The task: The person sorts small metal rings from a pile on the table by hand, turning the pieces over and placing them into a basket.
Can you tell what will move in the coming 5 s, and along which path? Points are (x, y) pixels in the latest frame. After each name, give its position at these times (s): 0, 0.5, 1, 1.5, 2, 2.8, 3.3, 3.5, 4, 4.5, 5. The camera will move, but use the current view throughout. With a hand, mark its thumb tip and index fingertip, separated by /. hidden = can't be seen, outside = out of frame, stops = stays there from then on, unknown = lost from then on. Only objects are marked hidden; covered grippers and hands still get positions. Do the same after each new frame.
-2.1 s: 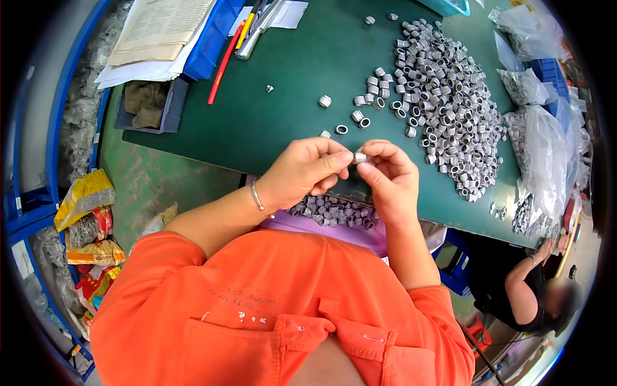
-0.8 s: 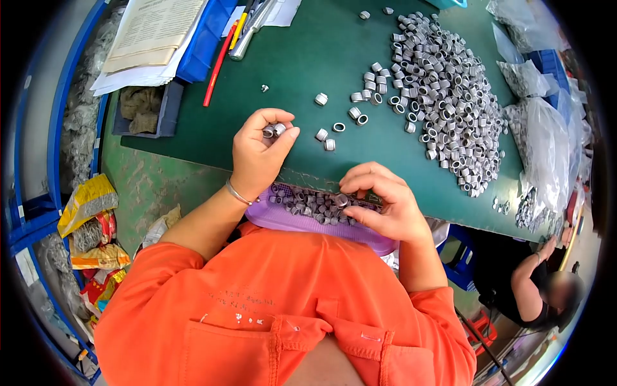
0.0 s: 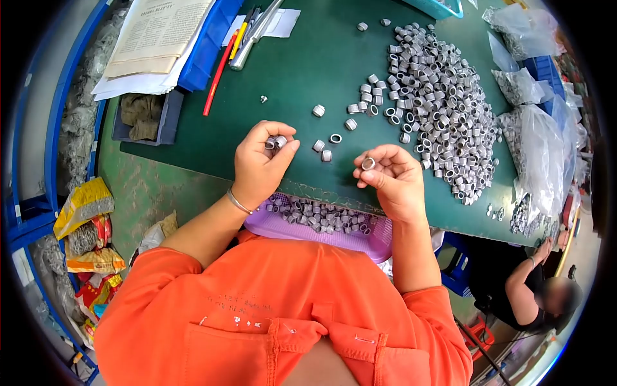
handful of small metal rings: (276, 143) (277, 144) (278, 145) (280, 146) (308, 171) (306, 172) (272, 148) stops
small metal ring: (335, 138) (335, 140) (331, 206) hidden hidden hidden hidden hidden hidden hidden hidden
small metal ring: (326, 155) (326, 155) (326, 155) (341, 164) (336, 172) (338, 175) hidden hidden hidden hidden hidden
small metal ring: (318, 146) (318, 146) (318, 146) (318, 146) (318, 146) (318, 146) (320, 148) (330, 158) (329, 208) hidden hidden
small metal ring: (318, 111) (318, 111) (318, 111) (318, 111) (318, 111) (318, 111) (318, 111) (318, 111) (318, 111) (332, 131) (335, 197)
left hand: (293, 144)/(290, 133) (293, 143)/(291, 133) (295, 144)/(291, 135) (297, 145)/(294, 137) (331, 177)/(327, 169) (323, 181)/(327, 168) (292, 143)/(291, 141) stops
right hand: (364, 171)/(368, 154) (340, 143)/(335, 132) (343, 212)/(344, 203) (345, 166)/(341, 151) (339, 179)/(354, 155) (338, 184)/(352, 168) (322, 151)/(319, 137) (334, 159)/(329, 148) (333, 194)/(328, 196) (331, 142)/(331, 120) (343, 203)/(339, 192)

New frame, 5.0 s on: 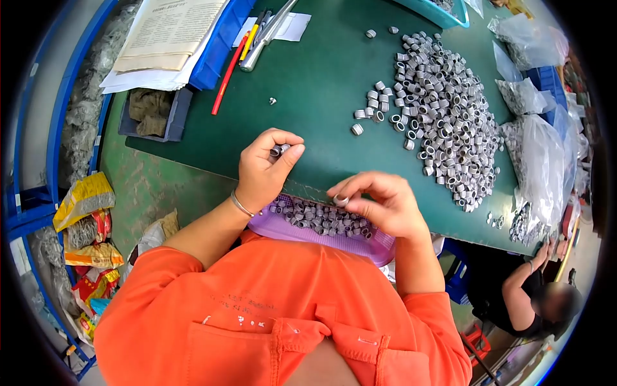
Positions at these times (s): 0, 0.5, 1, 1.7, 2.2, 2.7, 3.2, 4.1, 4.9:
handful of small metal rings: (280, 151) (283, 152) (283, 152) (287, 154) (290, 155) (292, 157) (292, 158) (291, 159) hidden
small metal ring: (357, 129) (365, 151) hidden hidden hidden hidden hidden hidden hidden
small metal ring: hidden hidden hidden hidden (407, 158) (410, 185) hidden hidden hidden
small metal ring: hidden hidden hidden hidden (396, 168) (396, 168) (396, 168) (396, 197) (389, 197)
left hand: (300, 147)/(299, 143) (303, 149)/(301, 145) (303, 149)/(300, 146) (306, 153)/(305, 148) stops
right hand: (348, 206)/(345, 195) (365, 150)/(363, 140) (349, 193)/(342, 185) (398, 153)/(399, 144) (415, 157)/(417, 148) (413, 185)/(413, 175) (403, 189)/(403, 182) (401, 202)/(399, 187) (391, 202)/(394, 192)

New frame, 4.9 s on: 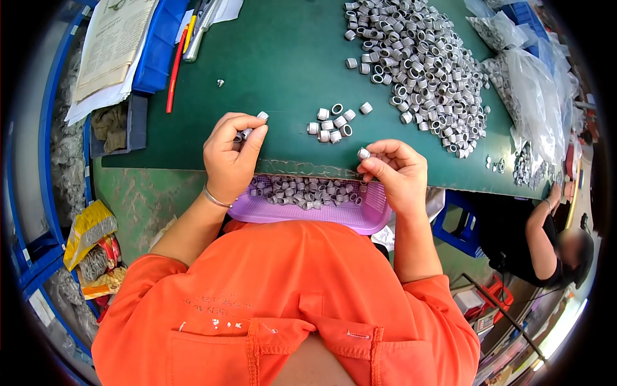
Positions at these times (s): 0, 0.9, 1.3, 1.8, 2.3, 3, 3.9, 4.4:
handful of small metal rings: hidden (245, 134) (244, 135) hidden hidden (245, 136) (286, 169) (268, 151)
small metal ring: (346, 130) (346, 130) (346, 130) (362, 142) hidden hidden hidden hidden
small metal ring: (335, 136) (335, 136) (335, 136) (335, 136) (336, 139) (364, 144) (315, 169) hidden
right hand: (367, 159)/(368, 147) (372, 122)/(372, 105) (361, 147)/(354, 138) (362, 149)/(366, 132) (340, 144)/(337, 130) (373, 145)/(362, 135) (323, 174)/(321, 160) (356, 145)/(355, 136)

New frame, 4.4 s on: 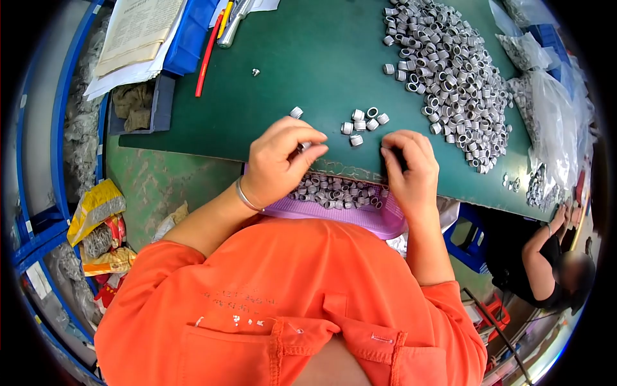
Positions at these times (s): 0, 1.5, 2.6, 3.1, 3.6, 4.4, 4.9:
handful of small metal rings: (304, 147) (250, 115) stops
small metal ring: (356, 140) (325, 134) hidden hidden hidden hidden hidden
small metal ring: (372, 124) hidden (372, 122) (378, 132) (380, 152) hidden hidden
small metal ring: (383, 119) (383, 119) (383, 119) (383, 119) (383, 119) (394, 127) (395, 143)
left hand: (322, 147)/(321, 138) (269, 107)/(264, 103) (273, 107)/(268, 104) stops
right hand: (388, 150)/(389, 142) (321, 143)/(329, 105) (379, 131)/(378, 123) (380, 140)/(377, 122) (382, 156)/(379, 139) (398, 131)/(399, 115) (400, 144)/(400, 126)

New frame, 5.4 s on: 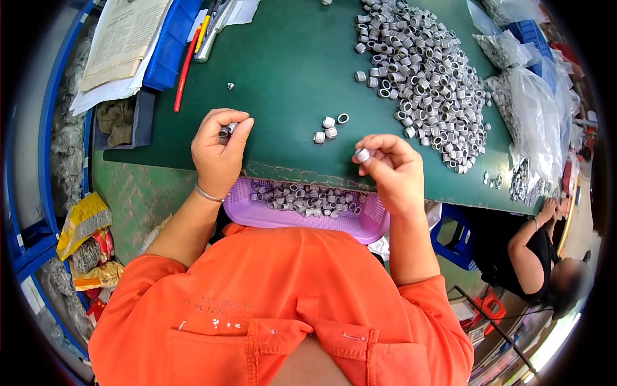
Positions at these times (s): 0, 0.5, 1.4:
right hand: (363, 160)/(361, 150) (348, 125)/(348, 110) (336, 160)/(330, 147)

